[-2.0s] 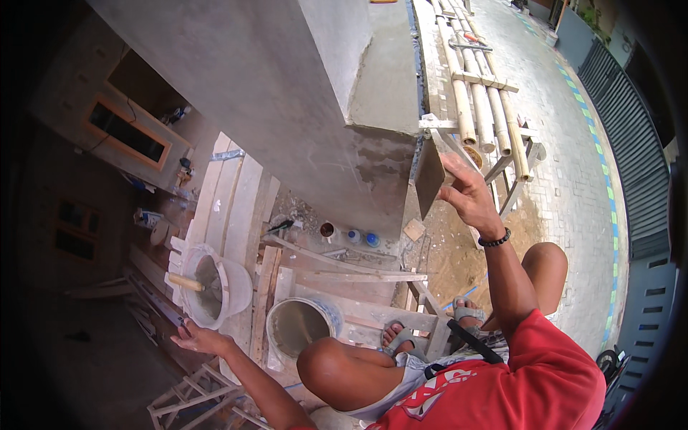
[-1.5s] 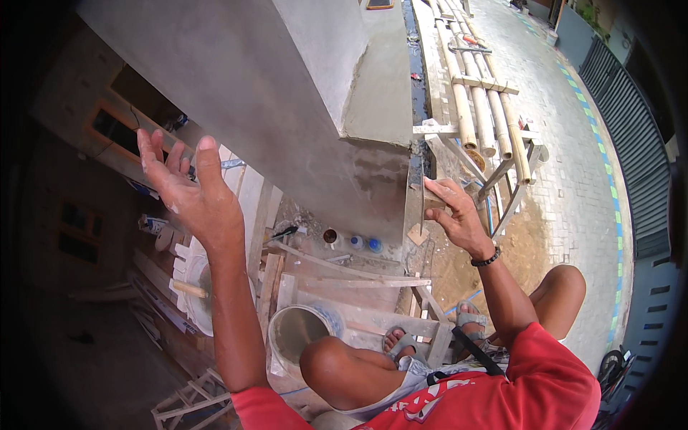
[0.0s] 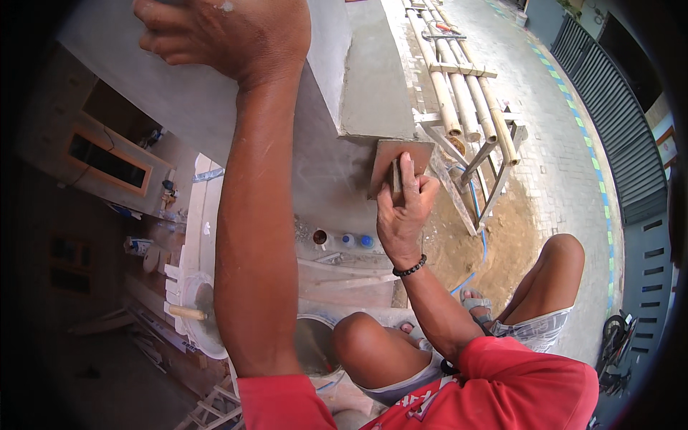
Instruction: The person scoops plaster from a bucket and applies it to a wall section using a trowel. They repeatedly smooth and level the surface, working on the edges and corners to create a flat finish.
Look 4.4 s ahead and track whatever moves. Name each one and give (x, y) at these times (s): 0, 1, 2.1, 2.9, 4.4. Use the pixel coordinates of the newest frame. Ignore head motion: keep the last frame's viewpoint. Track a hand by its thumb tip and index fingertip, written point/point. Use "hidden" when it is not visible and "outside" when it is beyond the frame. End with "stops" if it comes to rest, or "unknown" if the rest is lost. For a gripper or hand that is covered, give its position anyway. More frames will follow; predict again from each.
rectangular plastering trowel: (398, 169) (434, 186) (392, 191) (481, 147) (449, 163)
right hand: (387, 194)/(400, 157) (440, 186)/(438, 148) (385, 200)/(396, 166) (501, 150)/(476, 126) (450, 151)/(439, 119)

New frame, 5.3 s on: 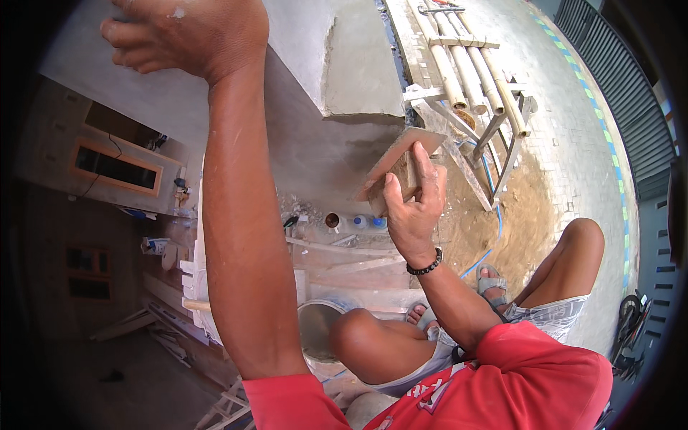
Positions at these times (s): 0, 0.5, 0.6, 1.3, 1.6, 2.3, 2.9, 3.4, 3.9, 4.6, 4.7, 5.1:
rectangular plastering trowel: (400, 169) (361, 176) (379, 154) (382, 144) (398, 130) (433, 100) (411, 57) (416, 37) (402, 139) (435, 165) (426, 145) (430, 151)
right hand: (389, 180)/(412, 143) (353, 185)/(372, 145) (364, 173)/(391, 137) (367, 161)/(386, 127) (375, 157)/(401, 124) (441, 88)/(406, 75) (399, 69)/(381, 65) (419, 39)/(406, 36) (415, 142)/(398, 111) (433, 156)/(421, 128) (430, 146)/(418, 115) (432, 154)/(419, 124)

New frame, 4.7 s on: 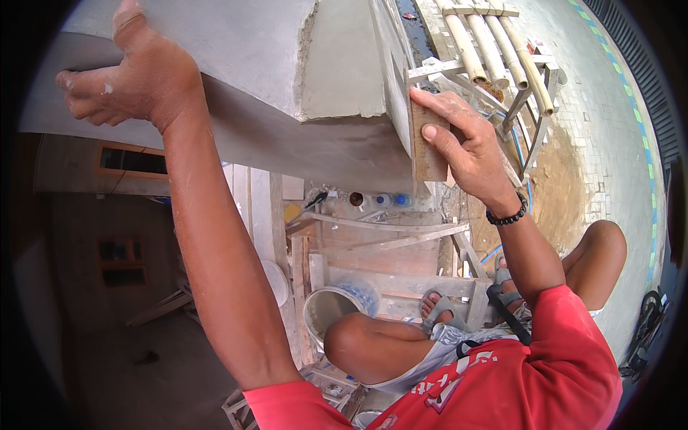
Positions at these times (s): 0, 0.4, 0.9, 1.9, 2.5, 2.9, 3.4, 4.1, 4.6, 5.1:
rectangular plastering trowel: (425, 138) (430, 144) (432, 168) (417, 269) (368, 173) (374, 161) (362, 159) (351, 139) (376, 156) (381, 169)
left hand: (138, 8)/(72, 89) (134, 6)/(73, 90) (134, 10)/(72, 85) (385, 299)/(384, 247) (379, 172)/(334, 160) (384, 166)/(358, 141) (372, 160)/(344, 134) (364, 154)/(334, 129) (383, 158)/(356, 132) (387, 168)/(362, 142)
right hand: (430, 138)/(414, 104) (434, 147)/(415, 114) (439, 184)/(444, 144) (435, 233)/(399, 237) (483, 248)/(472, 235) (489, 247)/(480, 238) (490, 245)/(482, 237) (494, 246)/(486, 239) stops

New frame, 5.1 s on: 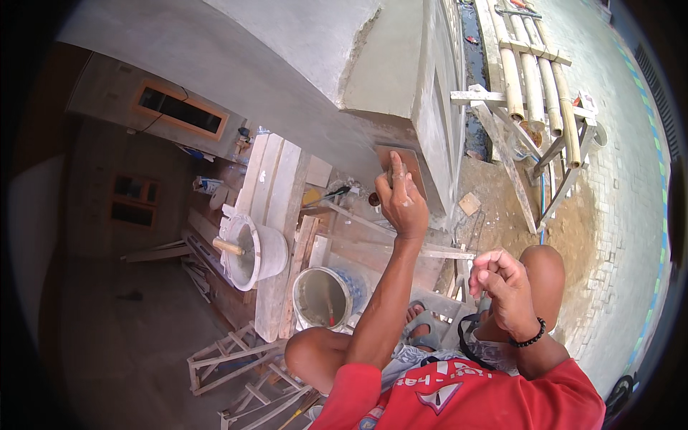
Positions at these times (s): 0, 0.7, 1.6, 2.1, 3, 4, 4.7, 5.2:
rectangular plastering trowel: (400, 172) (401, 147) (475, 258) (441, 121) (479, 98) (442, 57) (471, 123) (456, 148)
left hand: (406, 173)/(389, 143) (411, 159)/(397, 129) (440, 233)/(447, 193) (334, 234)/(307, 201) (343, 221)/(318, 191) (339, 223)/(318, 195) (326, 226)/(311, 199) (323, 226)/(308, 201)
right hand: (480, 272)/(475, 263) (481, 268)/(475, 261) (486, 269)/(469, 222) (442, 141)/(444, 90) (505, 96)/(468, 73) (451, 43)/(417, 39) (469, 130)/(470, 86) (455, 150)/(450, 114)

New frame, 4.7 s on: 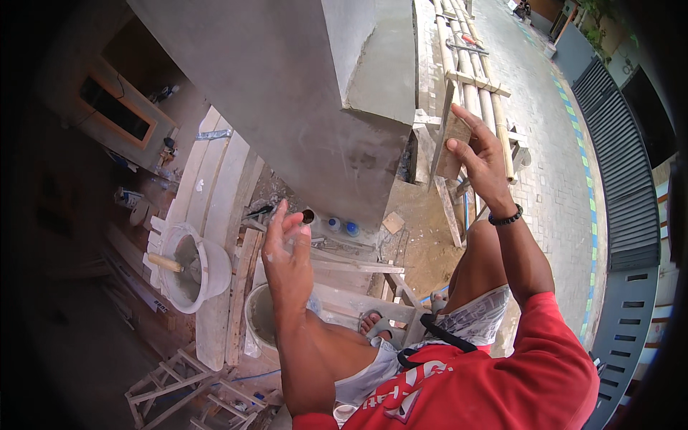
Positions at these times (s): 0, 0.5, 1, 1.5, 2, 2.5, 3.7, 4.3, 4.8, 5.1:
rectangular plastering trowel: (448, 137) (428, 158) (417, 148) (401, 148) (404, 151) (429, 172) (409, 143) (422, 202) (418, 157) (435, 140)
left hand: (304, 229)/(283, 201) (297, 230)/(278, 204) (286, 232)/(267, 206) (290, 231)/(271, 205) (297, 227)/(279, 203) (336, 212)/(319, 185) (351, 208)/(334, 183) (338, 211)/(321, 183) (335, 218)/(318, 188) (329, 218)/(313, 189)
right hand: (447, 142)/(450, 106) (428, 159)/(425, 128) (421, 156)/(420, 121) (409, 158)/(407, 119) (411, 154)/(406, 118) (427, 190)/(429, 157) (406, 166)/(382, 135) (428, 215)/(419, 177) (419, 163)/(422, 130) (439, 149)/(441, 113)

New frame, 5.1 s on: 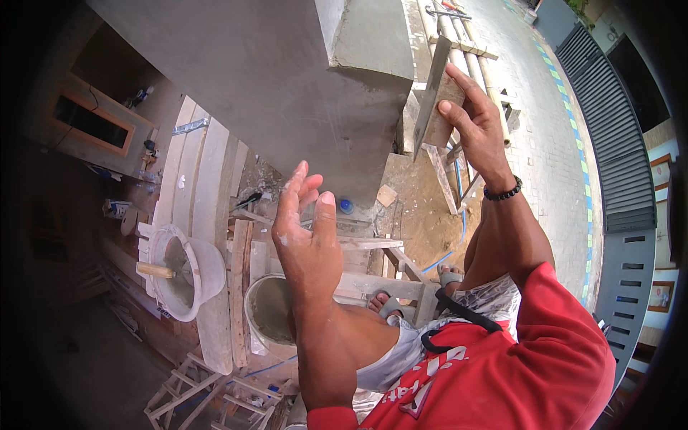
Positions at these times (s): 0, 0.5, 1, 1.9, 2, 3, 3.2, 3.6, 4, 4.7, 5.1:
rectangular plastering trowel: (436, 99) (408, 114) (405, 109) (419, 126) (409, 97) (390, 83) (404, 141) (411, 127) (430, 51) (423, 34) (412, 42)
left hand: (326, 196)/(303, 165) (294, 212)/(274, 183) (293, 216)/(270, 190) (325, 204)/(300, 173) (326, 204)/(301, 174) (336, 201)/(311, 169) (340, 202)/(315, 170) (345, 199)/(319, 167) (342, 200)/(317, 169) stops
right hand: (441, 108)/(440, 69) (418, 124)/(410, 84) (418, 116)/(408, 76) (442, 148)/(402, 120) (439, 126)/(397, 93) (402, 116)/(371, 87) (405, 159)/(379, 135) (411, 154)/(393, 132) (438, 41)/(396, 28) (401, 22)/(374, 22) (404, 36)/(378, 35)

